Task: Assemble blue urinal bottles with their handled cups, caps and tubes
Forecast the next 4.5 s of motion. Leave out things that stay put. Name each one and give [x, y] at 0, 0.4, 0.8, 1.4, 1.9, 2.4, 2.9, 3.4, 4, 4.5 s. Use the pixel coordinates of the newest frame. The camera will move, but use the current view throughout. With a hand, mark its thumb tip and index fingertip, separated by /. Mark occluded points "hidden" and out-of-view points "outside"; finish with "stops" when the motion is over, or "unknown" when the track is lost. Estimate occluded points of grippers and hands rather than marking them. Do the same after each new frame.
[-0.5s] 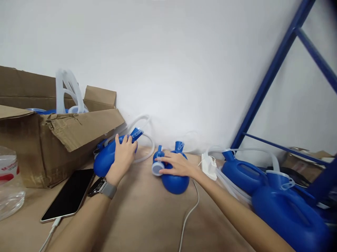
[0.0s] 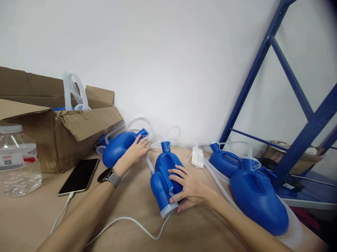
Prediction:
blue urinal bottle: [120, 148] [138, 164] stops
blue urinal bottle: [170, 168] [187, 169] [193, 176] stops
blue handled cup: [162, 192] [179, 184] [170, 187] [169, 197] [166, 190] [162, 186] [162, 176] [159, 179] [160, 176] [156, 172]
translucent cap with tether: [169, 209] [187, 194] [180, 199] [178, 210] [177, 203] [193, 215] [175, 200] hidden hidden [172, 196]
white plastic ring: hidden hidden hidden hidden hidden [170, 193] [169, 180] [168, 184] [169, 194] [159, 190]
translucent white tube: [173, 133] [175, 137] [176, 139] [172, 142] stops
left hand: [145, 152]/[150, 149] [165, 187]/[171, 168] [169, 199]/[167, 174] [165, 205]/[164, 184] [166, 203]/[162, 179] [162, 195]/[162, 174] [158, 182]/[156, 165] [159, 187]/[157, 167] [156, 184]/[155, 165] [153, 179]/[151, 163]
right hand: [175, 211]/[165, 197] [188, 180]/[179, 174] [179, 186]/[179, 188] [173, 192]/[178, 199] [186, 186]/[183, 197] [190, 184]/[191, 198] [170, 201]/[170, 197] [162, 191]/[167, 193] [165, 202]/[170, 202] [162, 183]/[165, 177]

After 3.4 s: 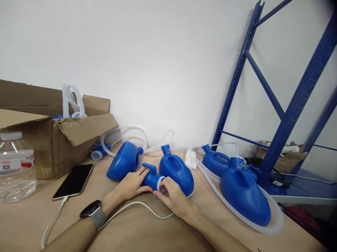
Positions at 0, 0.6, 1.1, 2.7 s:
blue urinal bottle: [177, 173] [177, 173] [177, 173] [189, 187]
blue handled cup: [153, 180] [153, 178] [149, 174] hidden
white plastic ring: [161, 183] [162, 193] [152, 191] [152, 191]
translucent white tube: [161, 144] [161, 144] [161, 144] [158, 153]
left hand: [152, 188]/[151, 169] [150, 185]/[148, 168] [146, 180]/[145, 166] unknown
right hand: [154, 191]/[159, 192] [157, 200]/[163, 201] [155, 183]/[158, 177] [175, 156]/[177, 160]

